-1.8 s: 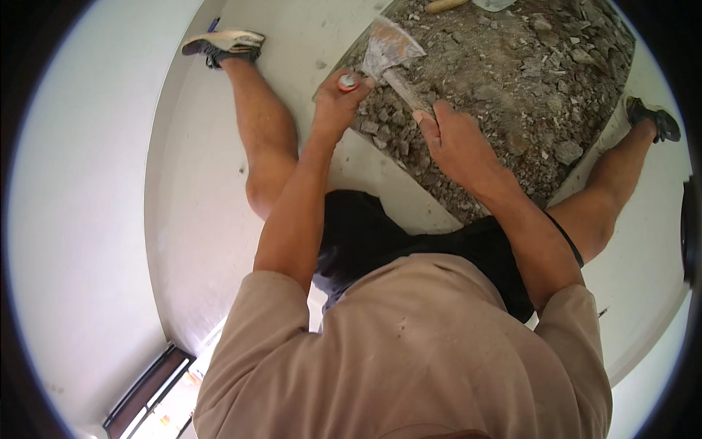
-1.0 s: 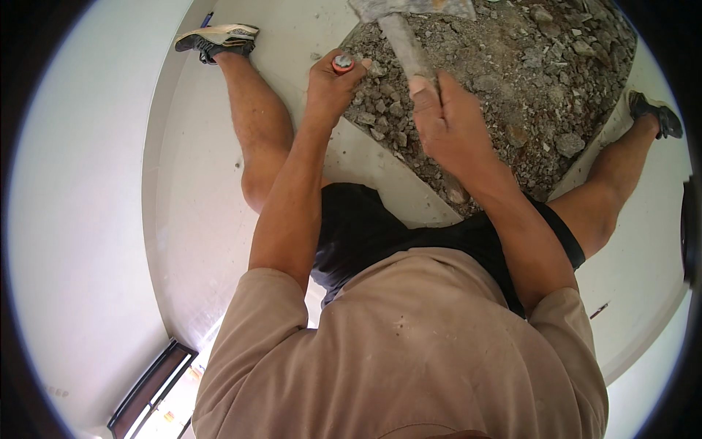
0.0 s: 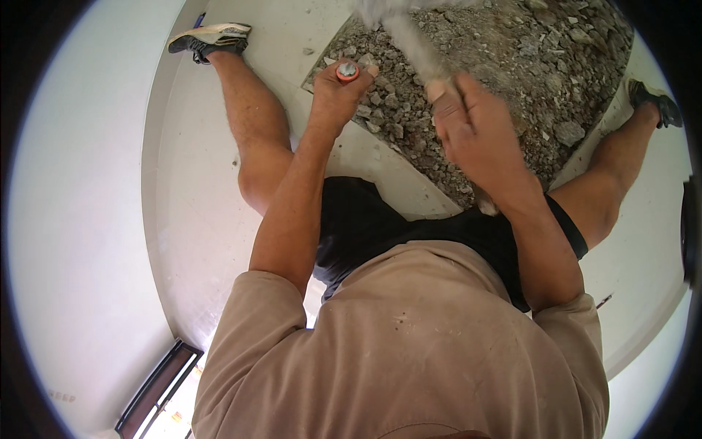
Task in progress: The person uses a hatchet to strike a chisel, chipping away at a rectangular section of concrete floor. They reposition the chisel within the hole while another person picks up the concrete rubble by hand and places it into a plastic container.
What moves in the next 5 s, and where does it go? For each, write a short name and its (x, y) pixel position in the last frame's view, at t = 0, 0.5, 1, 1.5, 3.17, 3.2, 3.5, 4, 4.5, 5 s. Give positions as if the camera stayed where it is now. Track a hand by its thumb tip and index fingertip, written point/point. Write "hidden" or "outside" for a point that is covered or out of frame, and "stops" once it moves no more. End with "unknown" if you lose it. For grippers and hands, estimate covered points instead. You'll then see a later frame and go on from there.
wooden-handled hatchet: (415, 46) (437, 48) (455, 41) (449, 67) (433, 104) (441, 99) (467, 109) (442, 129) (487, 87) (487, 92)
red-handled chisel: (347, 75) (342, 73) (360, 79) (355, 77) (355, 110) (343, 108) (364, 99) (391, 113) (385, 99) (368, 94)
left hand: (373, 72)/(360, 82) (369, 70)/(359, 80) (385, 74)/(369, 88) (389, 72)/(376, 83) (378, 103)/(369, 109) (368, 101)/(359, 108) (390, 94)/(379, 101) (417, 109)/(407, 116) (411, 100)/(400, 105) (394, 89)/(384, 96)
right hand: (432, 89)/(445, 108) (443, 92)/(462, 103) (458, 90)/(468, 105) (457, 106)/(475, 121) (450, 138)/(467, 142) (454, 136)/(472, 142) (476, 151)/(492, 163) (466, 162)/(485, 165) (487, 138)/(500, 150) (478, 131)/(489, 142)

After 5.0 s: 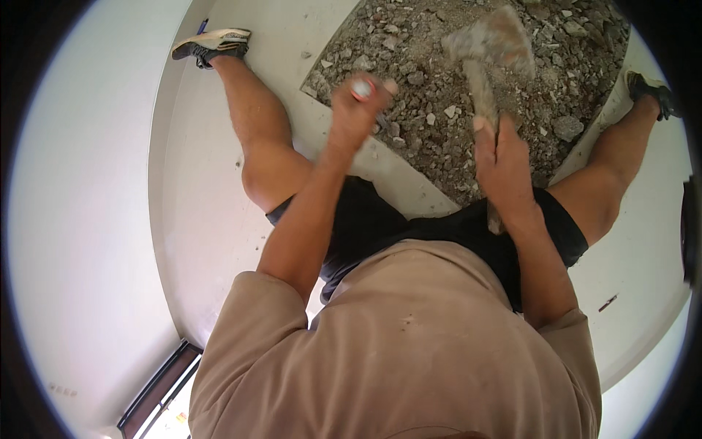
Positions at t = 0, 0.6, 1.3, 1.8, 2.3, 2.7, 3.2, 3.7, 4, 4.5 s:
wooden-handled hatchet: (480, 88) (410, 84) (404, 81) outside (382, 35) (394, 55) (390, 43) (358, 74) (418, 74) (382, 75)
red-handled chisel: (364, 93) (289, 62) (326, 65) (298, 50) (342, 70) (329, 66) (325, 67) (325, 70) (344, 78) (335, 76)
left hand: (390, 88)/(380, 95) (308, 47)/(303, 52) (343, 53)/(330, 59) (308, 42)/(302, 55) (366, 58)/(353, 59) (342, 55)/(330, 61) (337, 53)/(326, 63) (340, 54)/(331, 64) (369, 61)/(356, 68) (361, 68)/(350, 67)
right hand: (473, 127)/(485, 138) (420, 114)/(440, 131) (420, 111)/(431, 128) (268, 71)/(281, 55) (391, 73)/(414, 89) (408, 92)/(426, 111) (387, 91)/(397, 101) (385, 99)/(398, 95) (423, 106)/(430, 109) (395, 101)/(411, 96)

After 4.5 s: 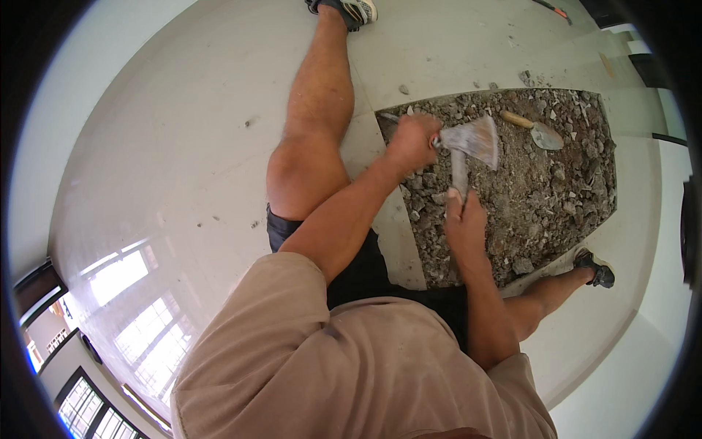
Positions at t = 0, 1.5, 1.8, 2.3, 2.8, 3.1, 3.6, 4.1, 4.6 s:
wooden-handled hatchet: (460, 169) (480, 176) (507, 195) (497, 204) (511, 201) (521, 184) (536, 208) (539, 207) (540, 189)
red-handled chisel: (418, 132) (457, 125) (448, 135) (457, 144) (485, 123) (491, 125) (488, 126) (482, 121) (478, 121)
left hand: (442, 145)/(438, 139) (481, 139)/(472, 133) (469, 148)/(464, 142) (482, 162)/(472, 155) (509, 140)/(499, 132) (513, 140)/(500, 133) (501, 140)/(497, 134) (495, 134)/(495, 128) (493, 135)/(490, 128)
right hand: (457, 196)/(464, 197) (480, 201)/(477, 206) (490, 209)/(485, 214) (475, 215)/(474, 219) (497, 213)/(492, 217) (510, 194)/(501, 190) (524, 200)/(511, 192) (524, 200)/(512, 195) (523, 195)/(517, 193)

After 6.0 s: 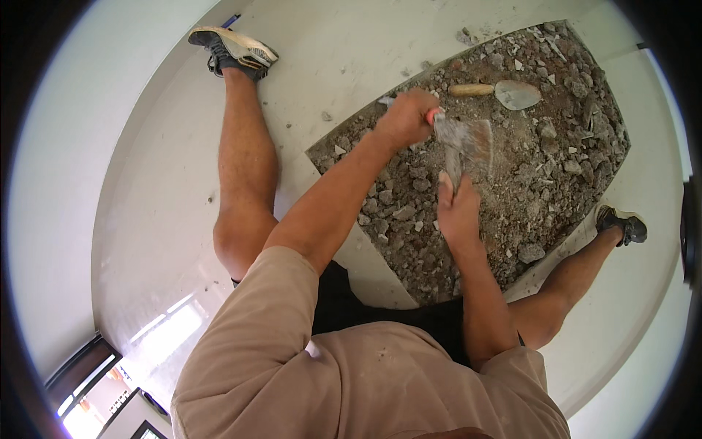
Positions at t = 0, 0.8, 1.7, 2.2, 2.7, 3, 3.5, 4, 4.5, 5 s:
wooden-handled hatchet: (453, 160) (478, 168) (496, 196) (418, 182) (509, 217) (501, 222) stops
red-handled chisel: (416, 111) (432, 117) (398, 119) (375, 132) (272, 161) (283, 164) (284, 157) (220, 256) (241, 289) (243, 290)
wooden-handled trowel: (497, 92) (497, 92) (497, 92) (497, 92) (497, 92) (493, 92) (477, 125) (375, 221) (370, 232) (416, 208)
left hand: (434, 125)/(434, 116) (448, 125)/(447, 117) (414, 128)/(407, 120) (396, 136)/(384, 134) (254, 121)/(257, 137) (277, 132)/(279, 129) (284, 119)/(290, 113) (188, 210)/(214, 194) (231, 254)/(246, 247) (230, 257)/(247, 248)
right hand: (461, 183)/(466, 180) (465, 183)/(470, 191) (465, 185)/(460, 192) (422, 193)/(427, 199) (501, 206)/(519, 204) (472, 93)/(485, 92) (473, 145)/(476, 138) (398, 216)/(400, 229) (386, 227)/(397, 234) (425, 221)/(431, 224)

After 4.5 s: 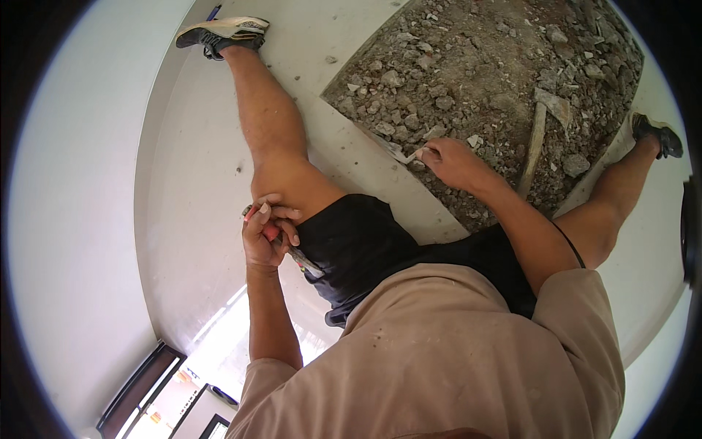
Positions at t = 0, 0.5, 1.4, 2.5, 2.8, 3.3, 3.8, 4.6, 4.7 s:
red-handled chisel: (281, 240) (282, 240) (289, 233) stops
wooden-handled trowel: (406, 158) (445, 122) (382, 130) (473, 91) (378, 129) (329, 113) (423, 154) (492, 148) (509, 135)
left hand: (265, 206)/(280, 197) (264, 208)/(281, 197) (275, 197)/(289, 187) (277, 200)/(290, 188) (282, 193)/(294, 183) stops
right hand: (422, 153)/(435, 160) (460, 136)/(467, 141) (397, 122)/(412, 136) (477, 96)/(479, 103) (407, 124)/(415, 140) (357, 106)/(366, 122) (450, 151)/(461, 172) (503, 149)/(516, 159) (520, 134)/(533, 145)

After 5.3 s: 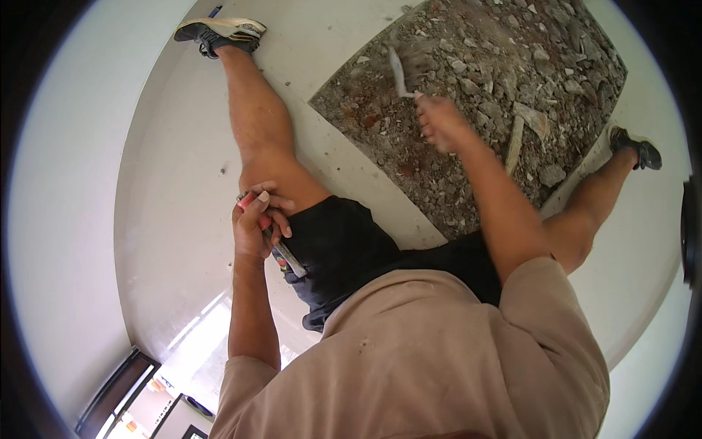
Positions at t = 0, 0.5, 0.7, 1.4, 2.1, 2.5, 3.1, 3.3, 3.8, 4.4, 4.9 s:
wooden-handled trowel: (401, 91) (363, 102) (429, 87) (484, 117) (463, 165) (454, 140) (385, 146) (395, 144) (362, 120) (453, 182) (465, 218)
left hand: (264, 194)/(275, 185) (271, 188)/(280, 182) (264, 194)/(273, 185) (266, 196)/(276, 188) (247, 195)/(264, 185) (251, 195)/(267, 186) (254, 195)/(268, 186) (261, 193)/(273, 186) (264, 191)/(277, 184) (259, 190)/(274, 181) (255, 187)/(270, 180)
right hand: (417, 99)/(420, 116) (377, 108)/(380, 125) (439, 90)/(439, 108) (492, 124)/(505, 130) (477, 162)/(484, 181) (461, 144)/(465, 161) (398, 137)/(410, 153) (408, 140)/(422, 155) (379, 119)/(387, 137) (468, 172)/(477, 189) (478, 223)/(487, 238)

